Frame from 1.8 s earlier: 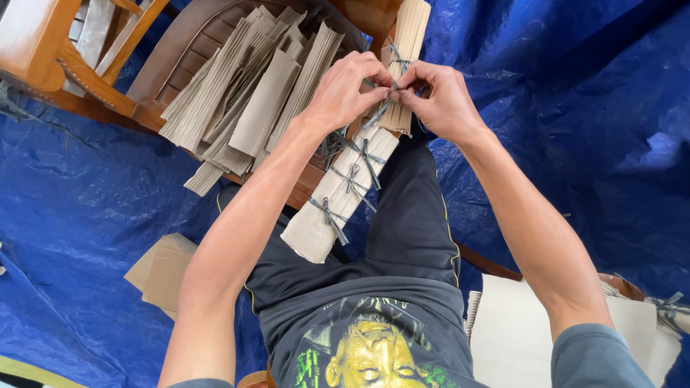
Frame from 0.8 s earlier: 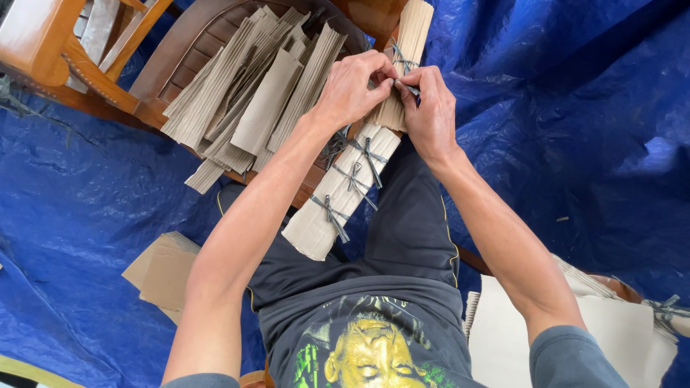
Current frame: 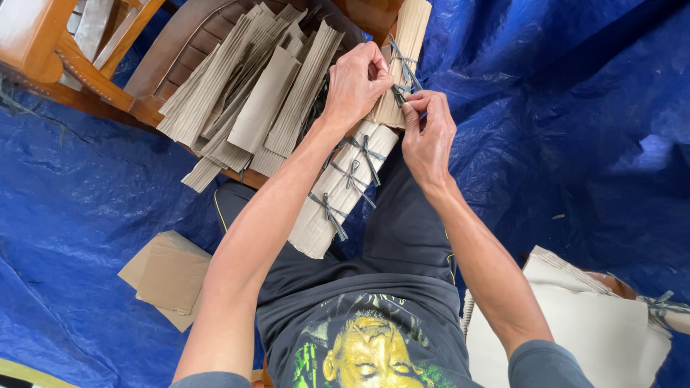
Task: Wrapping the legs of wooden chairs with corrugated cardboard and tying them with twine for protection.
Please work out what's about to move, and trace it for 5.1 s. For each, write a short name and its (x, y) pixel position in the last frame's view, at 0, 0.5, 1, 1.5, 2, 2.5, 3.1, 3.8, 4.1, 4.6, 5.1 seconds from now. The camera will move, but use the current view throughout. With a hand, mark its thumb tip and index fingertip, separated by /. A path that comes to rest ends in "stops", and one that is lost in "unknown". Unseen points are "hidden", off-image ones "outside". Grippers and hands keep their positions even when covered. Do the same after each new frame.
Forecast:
grey plastic twine piece: hidden hidden (327, 138) (303, 117) (277, 84) (336, 156) (552, 136) (400, 63) (392, 42) (410, 20) outside
left hand: (385, 72)/(376, 70) (328, 84)/(331, 77) (330, 141)/(331, 134) (301, 110)/(307, 106) (261, 76)/(269, 66) (319, 160)/(329, 161) (317, 107)/(324, 103) (394, 64)/(396, 79) (401, 42)/(407, 48) (411, 4)/outside outside
right hand: (407, 104)/(414, 109) (388, 141)/(393, 134) (335, 177)/(335, 175) (338, 176)/(336, 175) (339, 174)/(338, 171) (328, 188)/(356, 145) (559, 142)/(537, 149) (399, 75)/(397, 61) (421, 59)/(412, 57) (470, 48)/(461, 27) (451, 8)/(444, 18)

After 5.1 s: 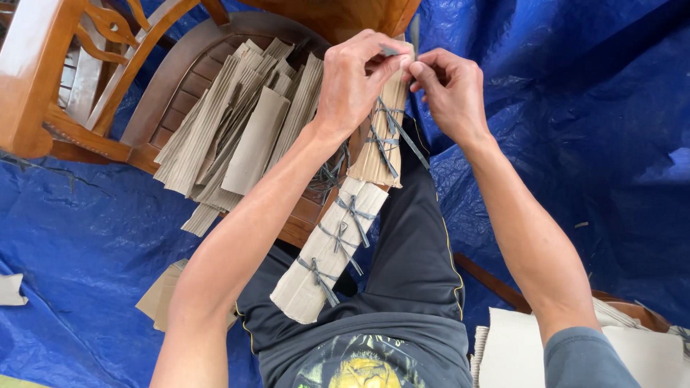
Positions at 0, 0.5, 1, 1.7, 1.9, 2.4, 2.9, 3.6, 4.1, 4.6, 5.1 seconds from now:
grey plastic twine piece: (405, 58) (414, 50) (405, 69) (392, 77) (394, 78) (401, 83) (394, 81) (394, 66) (394, 72) (397, 73) (398, 67)
left hand: (405, 57)/(405, 46) (421, 16)/(418, 5) (391, 57)/(383, 72) (367, 61)/(367, 68) (361, 54)/(362, 60) (359, 62)/(361, 71) (362, 62)/(365, 70) (393, 49)/(387, 47) (385, 76)/(388, 51) (390, 74)/(381, 51) (391, 64)/(391, 62)
right hand: (414, 61)/(409, 71) (405, 59)/(400, 76) (413, 73)/(407, 64) (410, 83)/(419, 85) (422, 86)/(426, 94) (424, 68)/(421, 68) (406, 80)/(406, 77) (393, 74)/(389, 67) (395, 69)/(395, 77) (398, 73)/(404, 61) (398, 66)/(411, 63)

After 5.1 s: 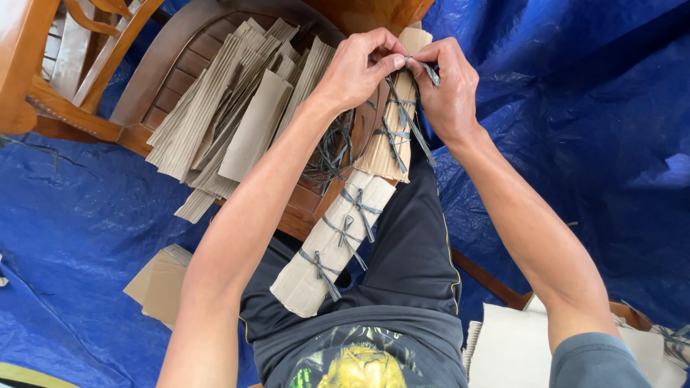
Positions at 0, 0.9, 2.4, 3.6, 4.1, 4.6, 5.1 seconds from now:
grey plastic twine piece: (408, 61) (409, 42) stops
grey plastic twine piece: hidden hidden (277, 150) (299, 259) (490, 234) (464, 203) (456, 95)
left hand: (400, 57)/(400, 56) (317, 90)/(318, 82) (271, 147)/(275, 136) (236, 263)/(238, 271) (357, 182)/(331, 134) (415, 121)/(381, 70) (424, 142)/(385, 82)
right hand: (407, 60)/(421, 58) (431, 157)/(431, 160) (420, 207)/(425, 211) (353, 268)/(344, 272) (494, 237)/(478, 238) (465, 209)/(456, 210) (464, 103)/(453, 105)

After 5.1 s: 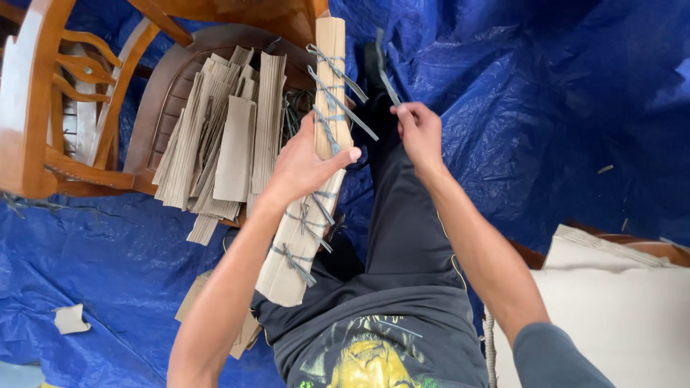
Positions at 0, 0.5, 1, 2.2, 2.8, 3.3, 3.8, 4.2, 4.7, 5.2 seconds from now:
grey plastic twine piece: (395, 100) (341, 89) (324, 64) (353, 49) (347, 54) (341, 55) (349, 66) (346, 47) (347, 58) (340, 45)
left hand: (357, 156)/(315, 108) (332, 89)/(344, 93) (315, 57)/(323, 56) (333, 54)/(321, 61) (328, 48)/(327, 61) (320, 50)/(327, 52) (316, 51)/(320, 54) (340, 53)/(331, 54) (315, 45)/(321, 46) (340, 30)/(333, 25)
right hand: (404, 106)/(396, 110) (344, 103)/(338, 101) (391, 66)/(380, 59) (351, 40)/(354, 61) (352, 65)/(341, 54) (350, 58)/(350, 55) (367, 61)/(379, 66) (334, 32)/(348, 34) (347, 46)/(351, 51) (337, 54)/(338, 49)

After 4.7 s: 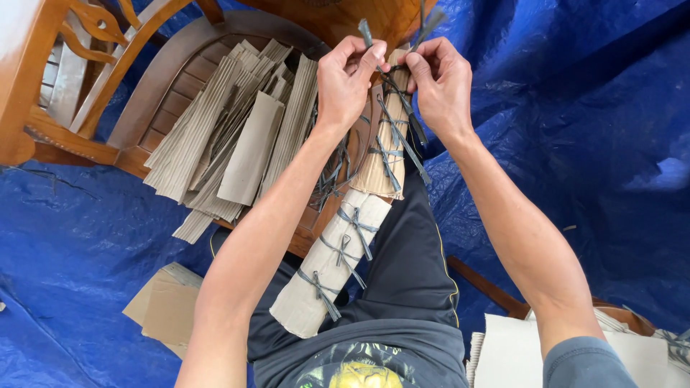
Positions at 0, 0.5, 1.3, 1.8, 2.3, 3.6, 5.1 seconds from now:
grey plastic twine piece: (399, 65) (399, 51) (406, 65) (404, 65) (410, 62) (426, 63) (426, 63)
left hand: (380, 46)/(383, 48) (420, 39)/(412, 32) (399, 62)/(407, 46) (399, 65)/(384, 44) (397, 51)/(407, 42) (337, 144)/(330, 119) (314, 202)/(315, 187)
right hand: (410, 55)/(411, 59) (399, 60)/(400, 55) (408, 64)/(413, 68) (407, 67)/(408, 53) (406, 59)/(416, 54) (430, 201)/(432, 197) (429, 229)/(426, 226)

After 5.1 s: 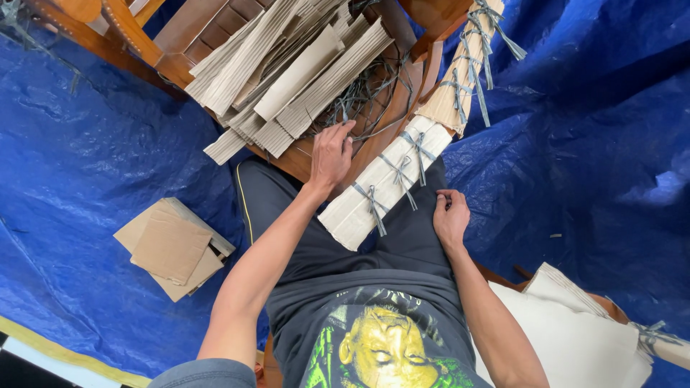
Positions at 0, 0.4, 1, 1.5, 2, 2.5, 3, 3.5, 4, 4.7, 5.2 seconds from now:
grey plastic twine piece: (345, 116) (334, 106) (407, 176) (463, 188) (347, 228) (326, 185) (316, 178) (354, 222) (345, 224) (338, 209) (341, 215)
left hand: (348, 139)/(353, 124) (337, 114)/(342, 102) (394, 181)/(413, 172) (294, 170)/(290, 154) (337, 214)/(350, 212) (321, 181)/(328, 175) (319, 180)/(323, 178) (333, 212)/(335, 205) (340, 217)/(345, 205) (343, 220)/(337, 216) (362, 236)/(357, 235)
right hand: (442, 194)/(439, 192) (439, 195)/(437, 193) (432, 213)/(433, 191) (444, 214)/(436, 218) (349, 218)/(350, 225) (371, 206)/(368, 211) (368, 234)/(366, 237) (376, 250)/(377, 252) (365, 250)/(370, 253) (355, 221)/(355, 213) (364, 231)/(346, 210)

